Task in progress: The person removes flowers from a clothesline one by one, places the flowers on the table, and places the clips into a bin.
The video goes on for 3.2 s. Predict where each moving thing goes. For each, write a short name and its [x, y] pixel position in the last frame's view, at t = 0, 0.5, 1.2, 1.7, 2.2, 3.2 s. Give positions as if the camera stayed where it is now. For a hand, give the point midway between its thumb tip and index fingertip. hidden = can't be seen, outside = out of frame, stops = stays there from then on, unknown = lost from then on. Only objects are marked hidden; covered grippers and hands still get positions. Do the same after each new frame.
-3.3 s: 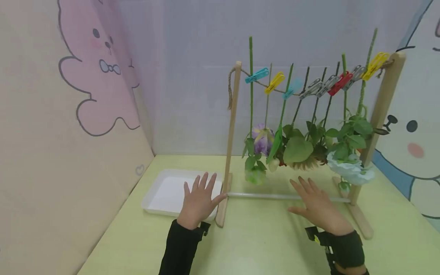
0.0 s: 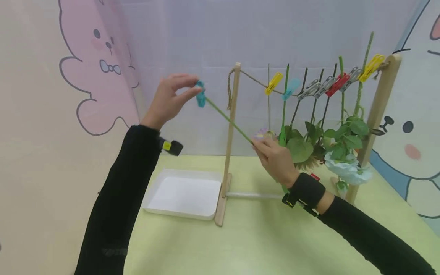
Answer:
turquoise clothespin: [201, 95] [185, 173] [181, 192] [182, 195] [182, 195] [177, 195]
pale green flower: [265, 151] [310, 199] [315, 200] [316, 200] [317, 202] [311, 202]
left hand: [202, 89] [190, 173] [181, 197] [181, 199] [181, 199] [234, 43]
right hand: [251, 146] [264, 193] [279, 199] [279, 197] [277, 199] [274, 124]

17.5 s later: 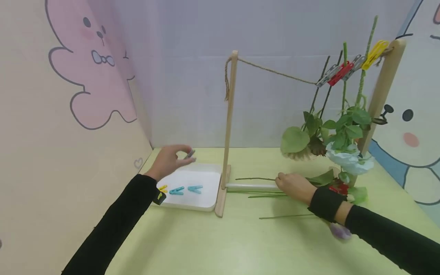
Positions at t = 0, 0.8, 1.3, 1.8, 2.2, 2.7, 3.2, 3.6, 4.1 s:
gray clothespin: [190, 155] [188, 199] [188, 200] [185, 202] stops
beige sunflower with leaves: [298, 142] [298, 142] [298, 142] [298, 142] [298, 142] [298, 142] [300, 141] [301, 144] [311, 144]
left hand: [192, 157] [189, 202] [189, 201] [190, 195] [230, 163] [314, 69] [332, 70] [338, 73] [333, 68]
right hand: [281, 183] [283, 193] [283, 192] [283, 189] [277, 171] [316, 106] [309, 98] stops

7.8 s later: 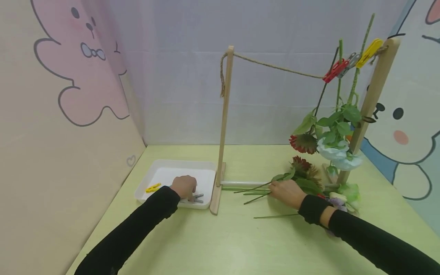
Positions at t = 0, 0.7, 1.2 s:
left hand: [192, 198] [211, 154] [322, 59]
right hand: [271, 194] [289, 150] [318, 99]

